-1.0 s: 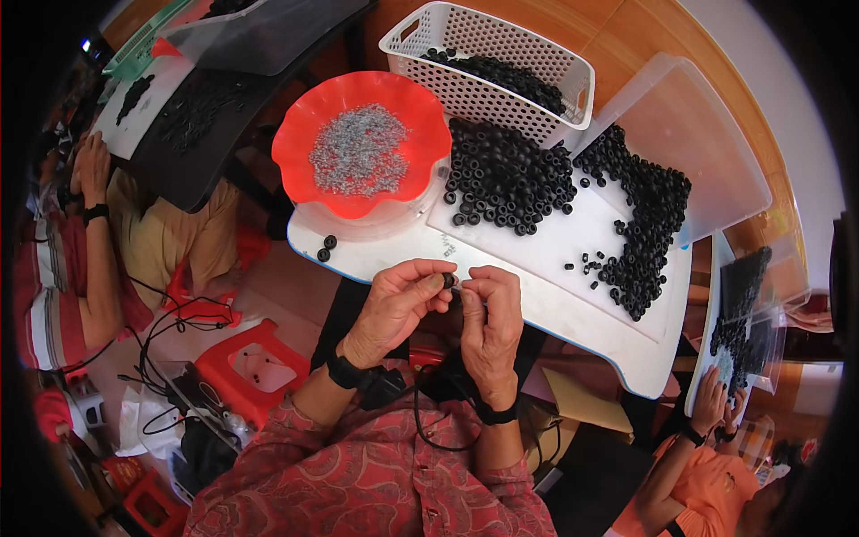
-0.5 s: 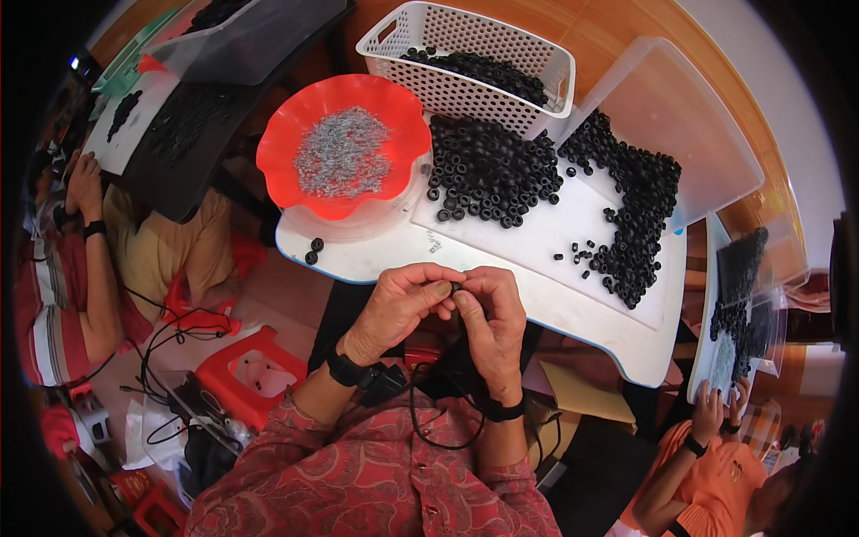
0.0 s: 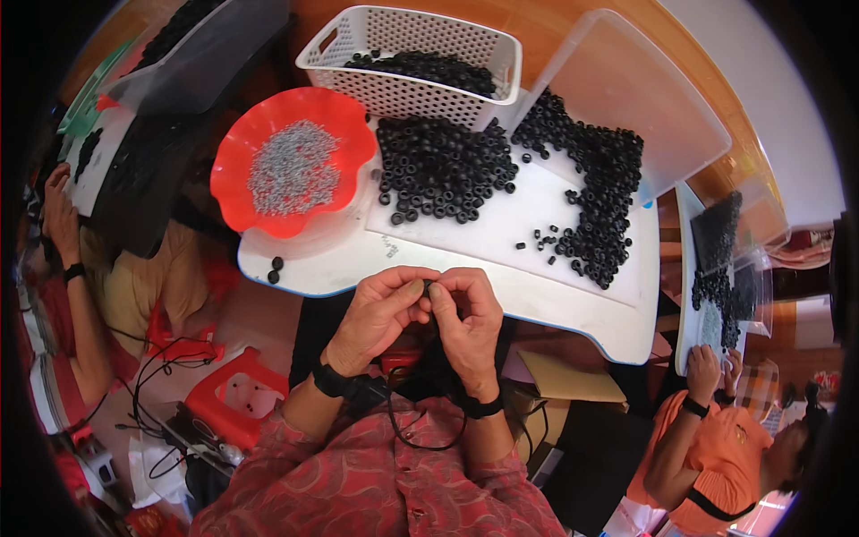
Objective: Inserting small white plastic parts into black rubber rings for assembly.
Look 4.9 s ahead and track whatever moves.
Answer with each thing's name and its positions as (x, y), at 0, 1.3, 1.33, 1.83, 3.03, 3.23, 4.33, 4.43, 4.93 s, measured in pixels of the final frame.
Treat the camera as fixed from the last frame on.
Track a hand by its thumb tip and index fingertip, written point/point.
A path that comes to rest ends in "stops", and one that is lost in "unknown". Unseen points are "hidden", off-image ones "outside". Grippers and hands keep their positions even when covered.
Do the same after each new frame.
black rubber ring: (427, 287) (445, 285) (445, 285) (442, 286) stops
small black plastic insert: hidden (460, 274) (459, 275) (454, 279) (453, 282) (453, 282) stops
left hand: (415, 282)/(433, 274) (432, 282)/(451, 268) (433, 283)/(452, 267) (428, 283)/(448, 271) stops
right hand: (436, 288)/(442, 287) (467, 281)/(466, 267) (466, 282)/(465, 267) (459, 287)/(460, 268) (456, 289)/(456, 279) stops

